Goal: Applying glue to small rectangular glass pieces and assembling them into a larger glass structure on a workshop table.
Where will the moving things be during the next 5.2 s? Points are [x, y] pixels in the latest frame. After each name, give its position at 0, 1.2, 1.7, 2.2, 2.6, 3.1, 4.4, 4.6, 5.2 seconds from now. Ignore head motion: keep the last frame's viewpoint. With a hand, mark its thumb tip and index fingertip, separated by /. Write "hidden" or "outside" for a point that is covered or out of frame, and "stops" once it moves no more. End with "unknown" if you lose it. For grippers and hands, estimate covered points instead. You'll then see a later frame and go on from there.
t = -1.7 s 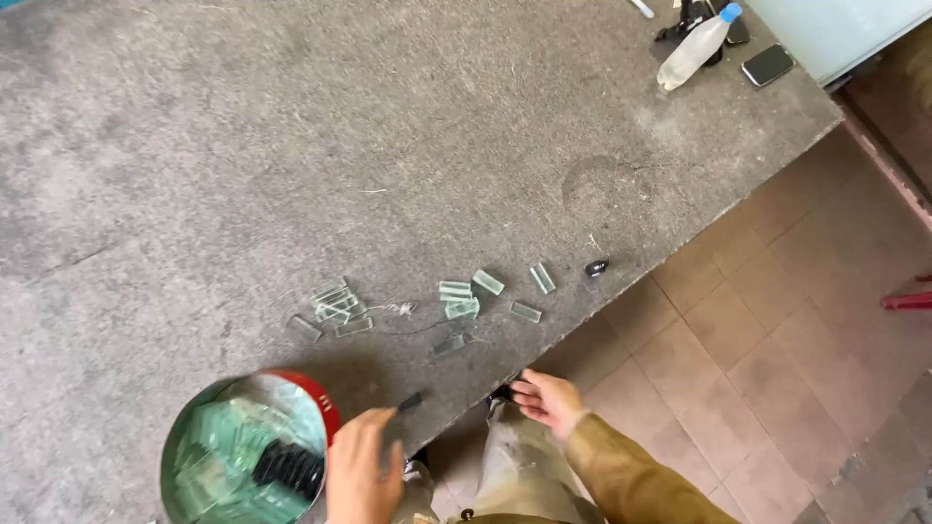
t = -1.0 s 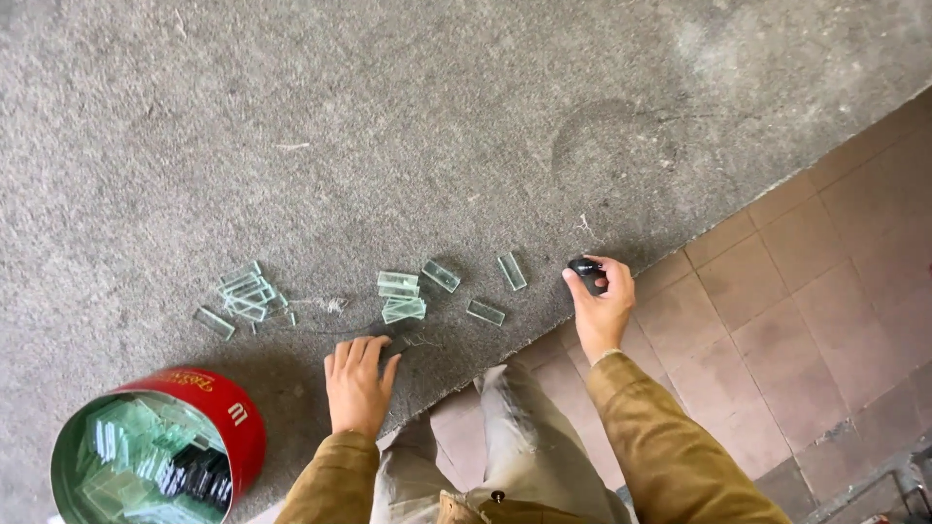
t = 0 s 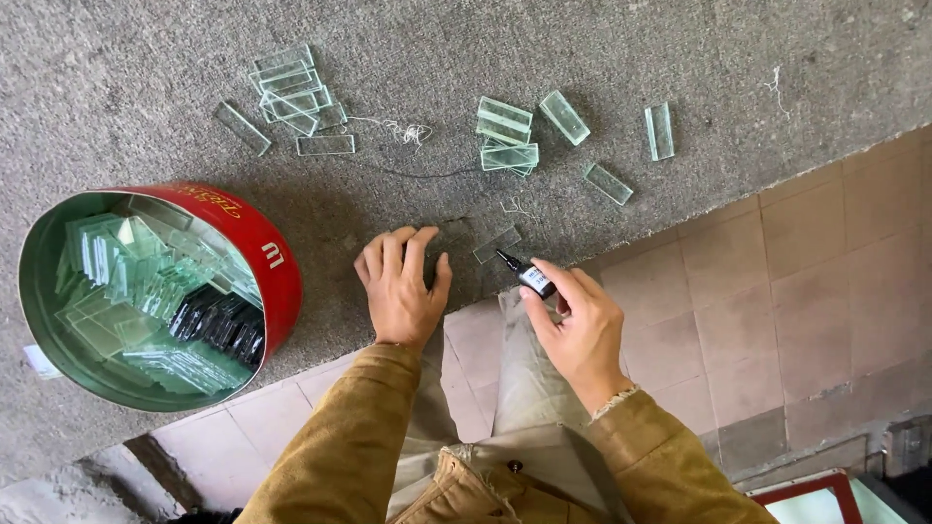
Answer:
small black glue bottle: [534, 278] [536, 273] [535, 272] [535, 272] [536, 273] [528, 277] [538, 273] [562, 267] [764, 146]
small rectangular glass piece: [453, 237] [450, 239] [449, 239] [448, 239] [449, 239] [448, 240] [446, 239] [449, 239] [444, 257]
right hand: [525, 289]/[534, 264] [526, 281]/[536, 262] [526, 280]/[535, 262] [528, 280]/[536, 262] [528, 281]/[540, 261] [520, 283]/[527, 264] [532, 283]/[542, 261] [568, 279]/[561, 264] [753, 163]/[773, 155]

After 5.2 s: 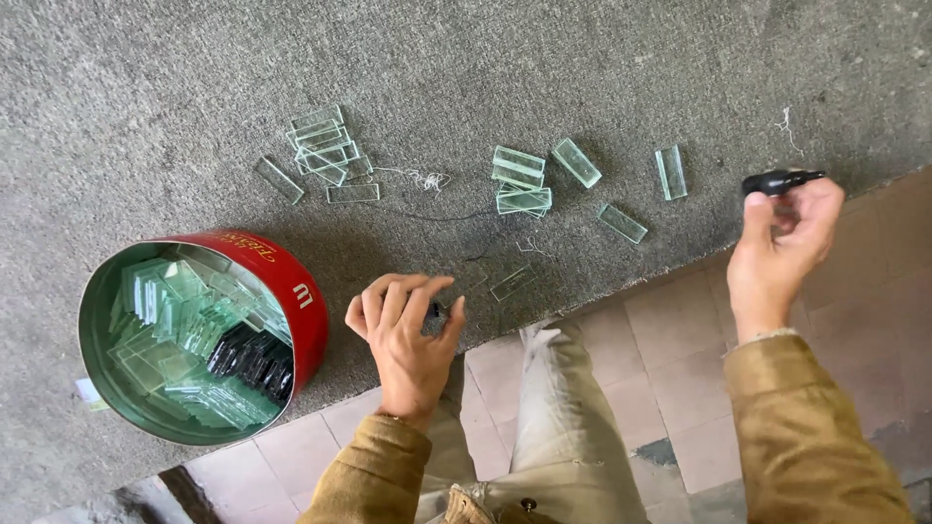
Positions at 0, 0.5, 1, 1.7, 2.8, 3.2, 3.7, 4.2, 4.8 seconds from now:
small rectangular glass piece: [454, 295] [485, 292] [527, 299] [503, 283] stops
left hand: [459, 294]/[449, 285] [486, 302]/[474, 291] [511, 318]/[510, 301] [496, 296]/[488, 287] stops
right hand: [764, 198]/[784, 190] [748, 194]/[784, 198] [557, 321]/[547, 288] [518, 276]/[516, 271] stops

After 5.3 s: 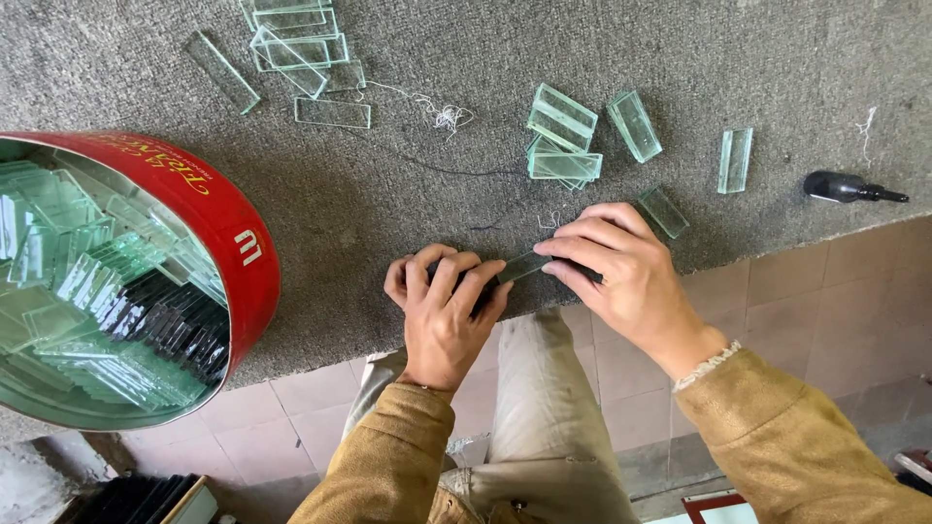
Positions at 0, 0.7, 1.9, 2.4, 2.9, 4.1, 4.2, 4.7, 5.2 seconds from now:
left hand: [510, 276]/[502, 265] [510, 276]/[497, 263] [493, 271]/[474, 272] [500, 270]/[474, 269] [486, 274]/[477, 265] [496, 278]/[487, 269] [495, 278]/[488, 268] [497, 279]/[488, 267] [498, 301]/[481, 258]
right hand: [544, 258]/[544, 249] [547, 258]/[545, 245] [570, 260]/[560, 254] [568, 258]/[555, 256] [574, 257]/[560, 253] [556, 266]/[548, 243] [555, 265]/[547, 242] [553, 262]/[551, 244] [556, 272]/[551, 244]

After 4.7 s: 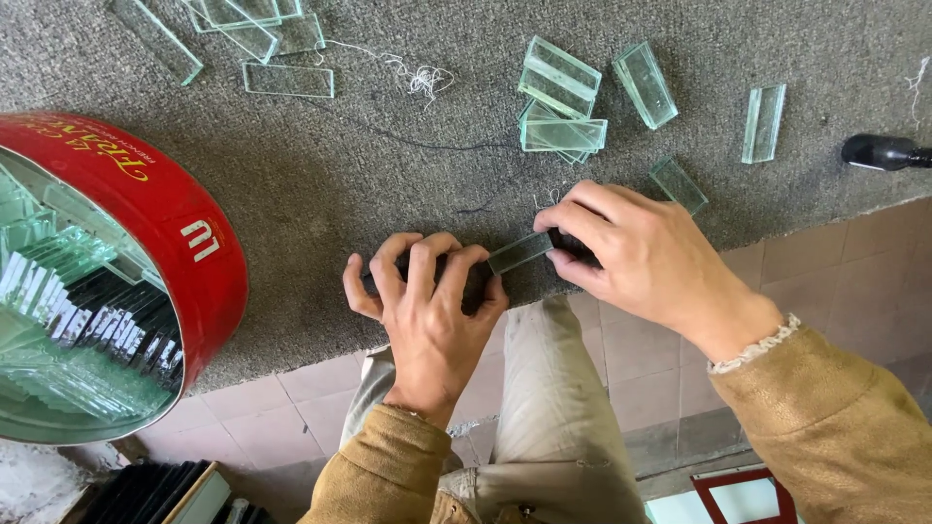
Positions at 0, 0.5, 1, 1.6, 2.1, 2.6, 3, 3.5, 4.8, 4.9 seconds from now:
small rectangular glass piece: [518, 253] [520, 253] [525, 260] [550, 270] [568, 282] [568, 279] [566, 279] [598, 404] hidden hidden
small rectangular glass piece: [518, 252] [520, 251] [526, 259] [551, 267] [569, 279] [569, 277] [566, 277] [599, 402] hidden hidden
left hand: [489, 269]/[479, 256] [491, 293]/[470, 246] [468, 326]/[461, 251] [526, 323]/[527, 223] [541, 334]/[550, 235] [501, 356]/[512, 303] [513, 370]/[536, 331] [616, 486]/[603, 345] unknown
right hand: [551, 248]/[548, 228] [555, 260]/[548, 228] [584, 294]/[588, 241] [608, 307]/[588, 301] [591, 305]/[583, 305] [588, 304]/[584, 305] [585, 295]/[580, 294] [632, 418]/[616, 427] unknown

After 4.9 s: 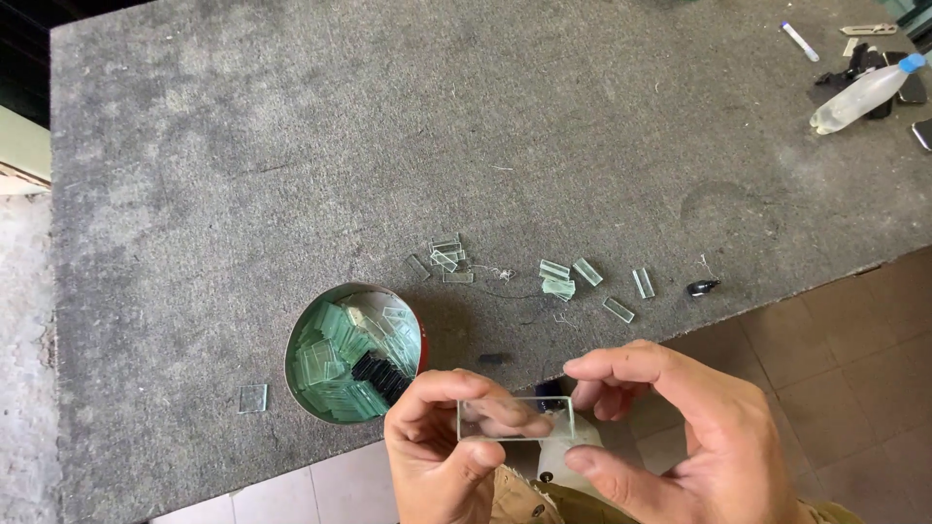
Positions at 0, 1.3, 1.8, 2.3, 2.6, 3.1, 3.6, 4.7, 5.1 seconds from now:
small rectangular glass piece: [515, 419] outside outside outside outside outside outside hidden outside
small rectangular glass piece: [515, 418] outside outside outside outside outside outside hidden outside
left hand: [494, 451]/[482, 390] outside outside outside outside outside outside unknown
right hand: [575, 451]/[575, 375] outside outside outside outside outside outside unknown

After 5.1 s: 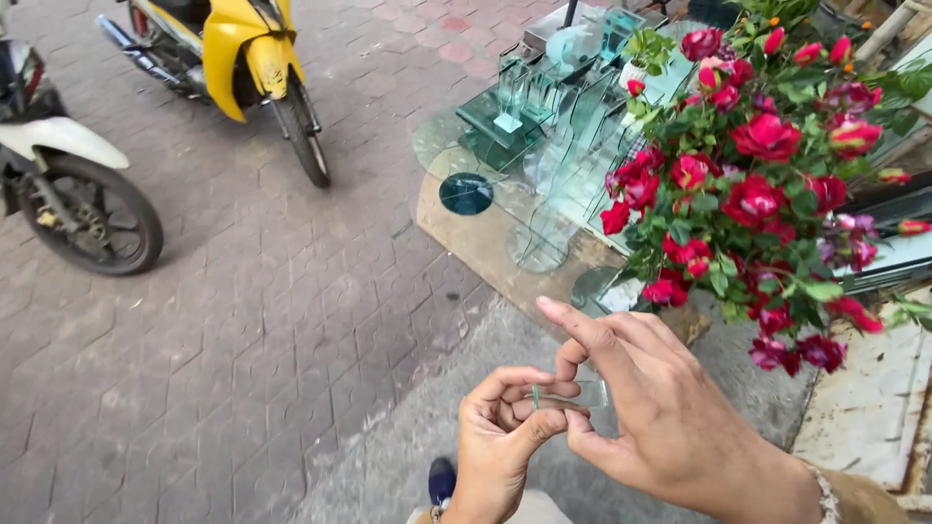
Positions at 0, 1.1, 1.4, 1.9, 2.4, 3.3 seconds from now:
small rectangular glass piece: [571, 396] [553, 128] [565, 151] [567, 159] stops
small rectangular glass piece: [571, 394] [553, 128] [565, 151] [567, 158] stops
right hand: [572, 412]/[544, 305] [552, 134]/[579, 105] [564, 159]/[586, 134] [569, 167]/[581, 140] [577, 169]/[593, 157] [571, 173]/[576, 165]

